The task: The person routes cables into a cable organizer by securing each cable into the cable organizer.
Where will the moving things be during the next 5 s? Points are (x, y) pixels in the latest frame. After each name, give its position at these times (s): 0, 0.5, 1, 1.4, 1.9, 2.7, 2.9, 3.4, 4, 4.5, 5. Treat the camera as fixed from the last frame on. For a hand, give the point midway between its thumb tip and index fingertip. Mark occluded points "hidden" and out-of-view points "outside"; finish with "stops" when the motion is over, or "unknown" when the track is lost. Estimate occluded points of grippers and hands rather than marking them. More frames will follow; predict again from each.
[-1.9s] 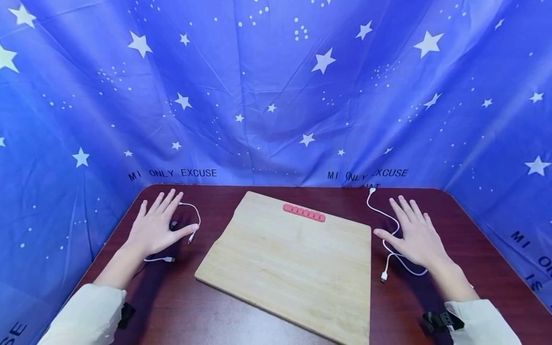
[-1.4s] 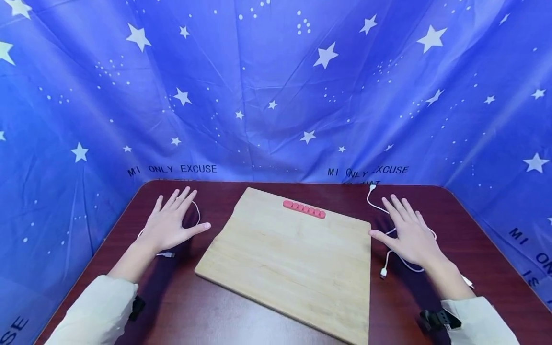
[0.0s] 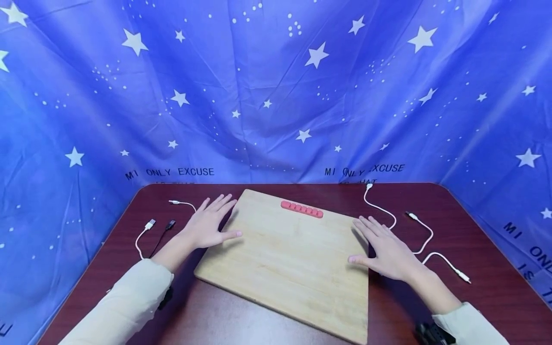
left hand: (241, 217) (251, 222) (255, 225) (255, 227) (252, 228) (253, 228) (253, 228) (250, 230) stops
right hand: (356, 242) (349, 256) (349, 267) (344, 267) unknown

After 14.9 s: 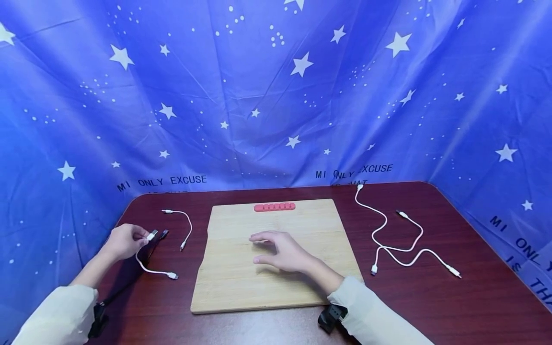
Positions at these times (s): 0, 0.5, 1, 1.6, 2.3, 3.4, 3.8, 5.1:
short white USB cable: (141, 264) (159, 261) (171, 254) (180, 249) (183, 248) (195, 242) (208, 237) (230, 230)
left hand: (148, 242) (165, 236) (177, 229) (191, 223) (195, 220) (204, 210) (213, 209) (232, 201)
right hand: (254, 251) (244, 256) (227, 258) (204, 261) (189, 266) (198, 261) (211, 257) (236, 252)

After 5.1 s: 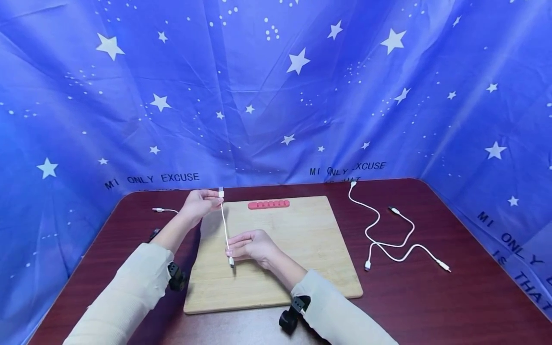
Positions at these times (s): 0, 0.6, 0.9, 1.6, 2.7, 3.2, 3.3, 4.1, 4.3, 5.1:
short white USB cable: (225, 228) (234, 226) (239, 226) (251, 221) (260, 220) (260, 222) stops
left hand: (225, 199) (233, 198) (237, 197) (250, 195) (261, 193) (261, 197) stops
right hand: (230, 251) (238, 247) (243, 246) (255, 242) (264, 236) (263, 238) (263, 238) (264, 238) (264, 238) (262, 242)

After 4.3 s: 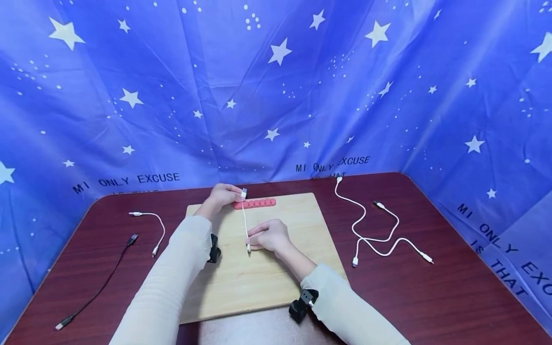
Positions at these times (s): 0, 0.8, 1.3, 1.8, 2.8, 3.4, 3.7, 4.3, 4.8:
left hand: (246, 197) (246, 197) (241, 196) (227, 198) (194, 209) (163, 220) (147, 227) (133, 236) (127, 244)
right hand: (249, 240) (248, 244) (248, 243) (246, 243) (245, 238) (236, 240) (233, 241) (224, 246) (218, 251)

